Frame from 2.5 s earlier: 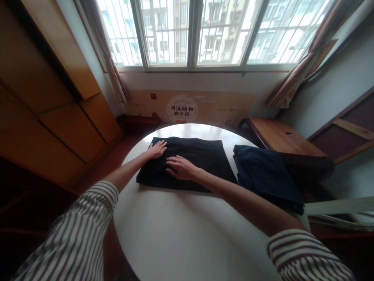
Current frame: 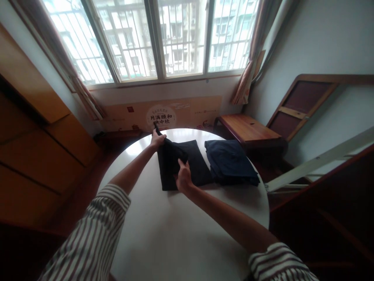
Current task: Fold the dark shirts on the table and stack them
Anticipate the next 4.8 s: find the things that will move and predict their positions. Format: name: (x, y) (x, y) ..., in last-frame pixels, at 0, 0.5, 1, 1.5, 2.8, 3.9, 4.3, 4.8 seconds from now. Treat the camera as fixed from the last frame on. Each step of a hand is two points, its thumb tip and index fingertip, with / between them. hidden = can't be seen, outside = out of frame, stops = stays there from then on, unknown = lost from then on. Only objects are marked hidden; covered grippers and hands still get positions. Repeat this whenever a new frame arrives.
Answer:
black shirt: (181, 164) (189, 166) (189, 164) (177, 184) (179, 181) (178, 182) (177, 181) (179, 184)
left hand: (166, 137)/(160, 131) (198, 144)/(194, 138) unknown
right hand: (179, 159)/(178, 153) (204, 176)/(215, 161) (194, 185)/(185, 178) (183, 204)/(184, 202) (191, 171)/(196, 158) (188, 156)/(185, 154) (175, 153)/(177, 152) (159, 154)/(161, 153)

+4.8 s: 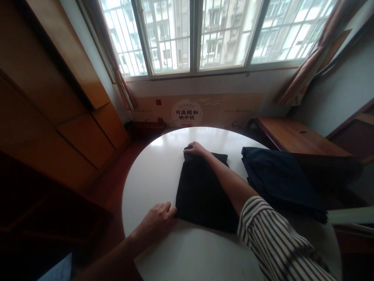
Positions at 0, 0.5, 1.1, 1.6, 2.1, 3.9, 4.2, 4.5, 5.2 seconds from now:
black shirt: (206, 190) (207, 189) (204, 187) (204, 188) (201, 187) (206, 203) (207, 204) (209, 205) (207, 232)
left hand: (175, 218)/(173, 217) (179, 220)/(175, 223) (206, 161)/(207, 155) (205, 162)/(206, 156) (205, 163)/(206, 155) (190, 153)/(188, 152) (190, 157)/(185, 158) (181, 169)/(182, 165) (193, 224)/(200, 214)
right hand: (185, 152)/(187, 150) (188, 144)/(191, 145) (206, 181)/(211, 170) (225, 194)/(223, 184) (226, 215)/(223, 201) unknown

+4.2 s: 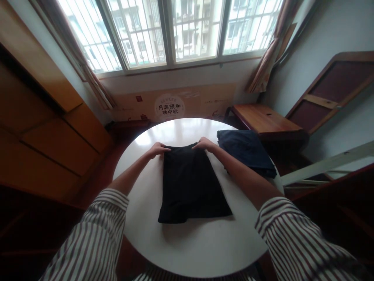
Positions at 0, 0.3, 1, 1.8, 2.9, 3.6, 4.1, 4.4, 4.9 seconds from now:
black shirt: (192, 184) (190, 182) (190, 202) (194, 203) (223, 165) (249, 150) (250, 150) (246, 146) (246, 146)
left hand: (173, 146)/(169, 148) (164, 156)/(164, 153) (178, 199)/(184, 190) (180, 188)/(181, 176) (205, 142)/(203, 133) (254, 132)/(257, 128) (262, 167)/(264, 155) (239, 198)/(242, 191) (181, 163)/(179, 168)
right hand: (188, 146)/(196, 146) (199, 153)/(199, 151) (197, 199)/(188, 186) (207, 179)/(207, 179) (256, 163)/(253, 151) (277, 150)/(275, 153) (231, 127)/(231, 122) (223, 128)/(220, 128) (204, 166)/(202, 170)

